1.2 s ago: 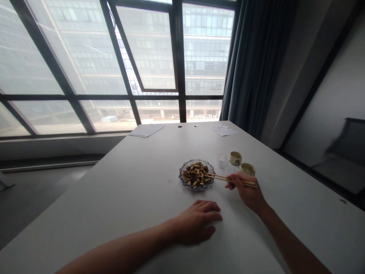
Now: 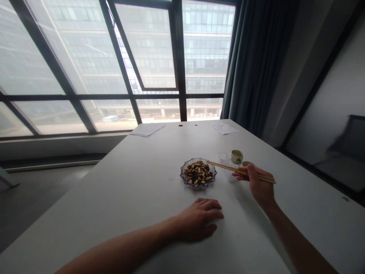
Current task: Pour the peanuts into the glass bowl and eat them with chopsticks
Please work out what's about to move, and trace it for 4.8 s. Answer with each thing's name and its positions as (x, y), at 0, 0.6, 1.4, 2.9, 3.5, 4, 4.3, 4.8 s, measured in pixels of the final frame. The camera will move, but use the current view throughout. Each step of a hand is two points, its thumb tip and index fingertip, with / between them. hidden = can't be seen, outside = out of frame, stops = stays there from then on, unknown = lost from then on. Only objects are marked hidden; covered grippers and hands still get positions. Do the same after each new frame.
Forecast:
pair of wooden chopsticks: (241, 171) (231, 177) (224, 179) (234, 177) (217, 179) (218, 180) (219, 181) (246, 168)
right hand: (247, 163)/(239, 169) (236, 170)/(229, 175) (229, 171)/(224, 177) (239, 171)/(233, 176) (222, 174)/(218, 179) (223, 173)/(218, 178) (222, 174)/(218, 179) (254, 160)/(247, 165)

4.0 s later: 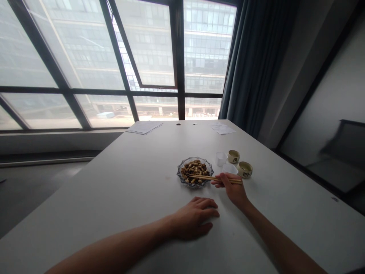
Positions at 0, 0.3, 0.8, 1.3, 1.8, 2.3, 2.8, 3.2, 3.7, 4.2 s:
pair of wooden chopsticks: (215, 179) (216, 180) (242, 168) (234, 174) (241, 172) (281, 169) (258, 168) (235, 175) (221, 177) (223, 178)
right hand: (220, 172)/(215, 178) (219, 173)/(215, 178) (251, 160)/(244, 165) (237, 165)/(233, 172) (245, 163)/(241, 169) (283, 158)/(280, 165) (265, 160)/(259, 165) (237, 167)/(233, 172) (220, 174)/(219, 183) (222, 174)/(220, 181)

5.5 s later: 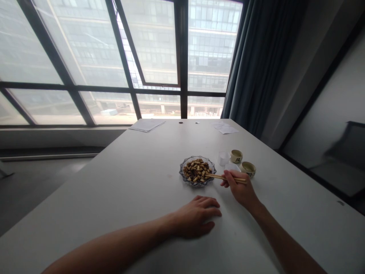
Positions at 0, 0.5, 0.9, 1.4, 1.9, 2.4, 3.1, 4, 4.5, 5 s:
pair of wooden chopsticks: (225, 178) (237, 174) (230, 175) (216, 179) (235, 171) (288, 170) (281, 171) (276, 170) (246, 172) (217, 180)
right hand: (224, 171)/(221, 180) (239, 165)/(233, 171) (234, 167)/(229, 173) (217, 175)/(214, 180) (237, 166)/(232, 169) (289, 159)/(285, 167) (281, 162)/(280, 168) (273, 163)/(274, 167) (251, 166)/(246, 170) (221, 174)/(218, 180)

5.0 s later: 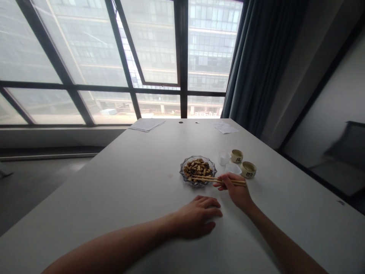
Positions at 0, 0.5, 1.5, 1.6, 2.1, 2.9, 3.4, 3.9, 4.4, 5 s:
pair of wooden chopsticks: (218, 180) (218, 180) (285, 173) (285, 172) (237, 175) (216, 180) (281, 168) (285, 173) (289, 174) (260, 170)
right hand: (222, 174)/(218, 180) (221, 175)/(218, 179) (287, 163)/(285, 170) (288, 161)/(286, 169) (241, 169)/(235, 173) (220, 174)/(215, 179) (285, 159)/(279, 165) (285, 164)/(282, 169) (293, 166)/(288, 171) (266, 162)/(260, 167)

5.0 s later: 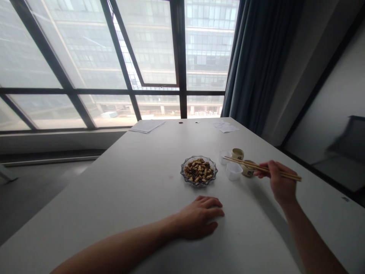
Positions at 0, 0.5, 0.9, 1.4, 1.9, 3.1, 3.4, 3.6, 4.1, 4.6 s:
pair of wooden chopsticks: (261, 168) (217, 179) (214, 180) (218, 177) (216, 180) (292, 170) (289, 174) (293, 173) (227, 173) (213, 177)
right hand: (267, 160)/(261, 165) (218, 177)/(215, 180) (215, 178)/(211, 180) (221, 173)/(216, 176) (217, 175)/(212, 179) (294, 160)/(288, 166) (288, 162)/(284, 170) (293, 161)/(288, 168) (229, 166)/(225, 172) (213, 173)/(210, 178)

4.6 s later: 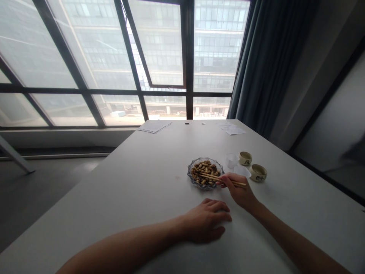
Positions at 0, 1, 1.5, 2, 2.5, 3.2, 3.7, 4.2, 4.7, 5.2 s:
pair of wooden chopsticks: (221, 180) (305, 187) (307, 193) (237, 177) (219, 178) (218, 179) (282, 179) (307, 194) (263, 181) (227, 181)
right hand: (221, 176)/(218, 181) (313, 179)/(300, 182) (312, 185)/(300, 187) (238, 173)/(232, 178) (217, 177)/(217, 186) (217, 177)/(214, 184) (285, 171)/(276, 174) (313, 185)/(301, 189) (266, 176)/(257, 178) (225, 175)/(222, 183)

